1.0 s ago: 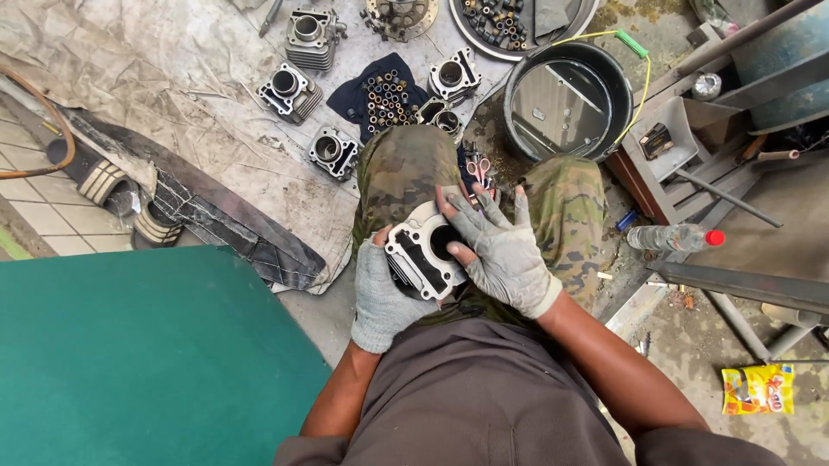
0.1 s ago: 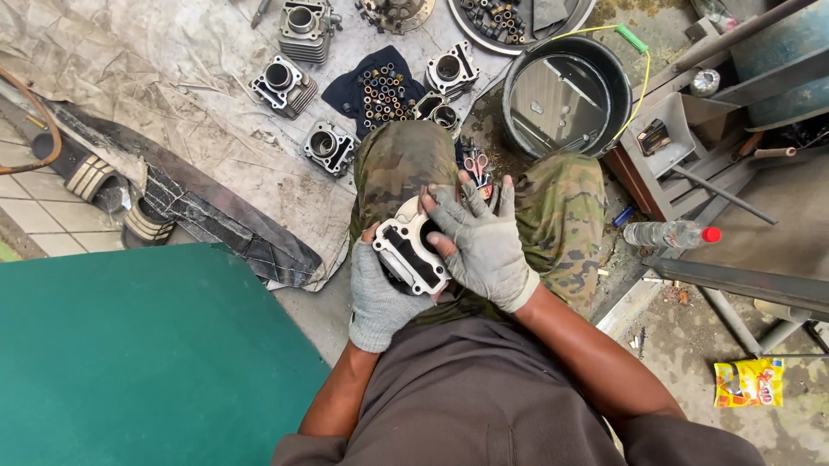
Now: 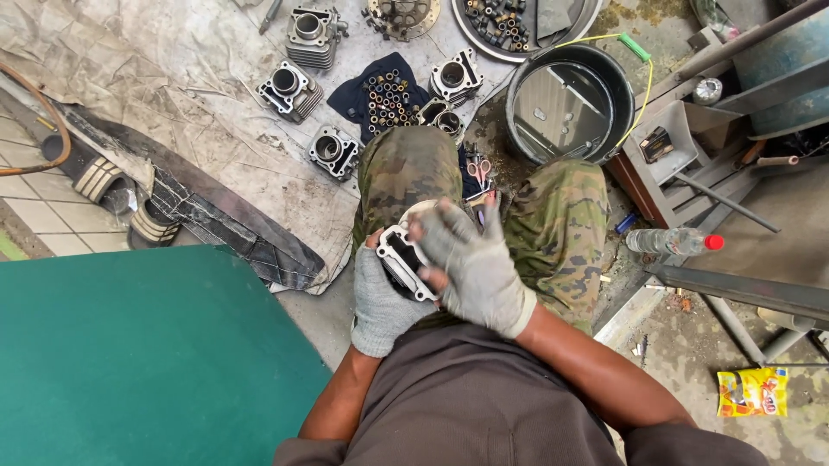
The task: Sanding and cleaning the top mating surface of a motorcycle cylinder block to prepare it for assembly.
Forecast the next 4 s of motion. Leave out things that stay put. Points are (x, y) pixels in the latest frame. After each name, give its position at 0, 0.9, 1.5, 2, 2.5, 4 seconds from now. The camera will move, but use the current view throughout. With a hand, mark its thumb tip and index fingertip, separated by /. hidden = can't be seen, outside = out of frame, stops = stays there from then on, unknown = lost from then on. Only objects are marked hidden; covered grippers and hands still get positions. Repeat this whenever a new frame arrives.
small reddish-brown sandpaper piece: (417, 227) (418, 233) (429, 245) (449, 195) (406, 240) (444, 201)
left hand: (431, 275)/(366, 232) (436, 277)/(375, 234) (435, 276)/(377, 236) (435, 275)/(380, 236) (436, 272)/(383, 233) (448, 286)/(400, 244)
right hand: (419, 265)/(409, 220) (421, 274)/(410, 228) (424, 283)/(422, 242) (444, 228)/(441, 208) (419, 276)/(399, 236) (433, 245)/(425, 206)

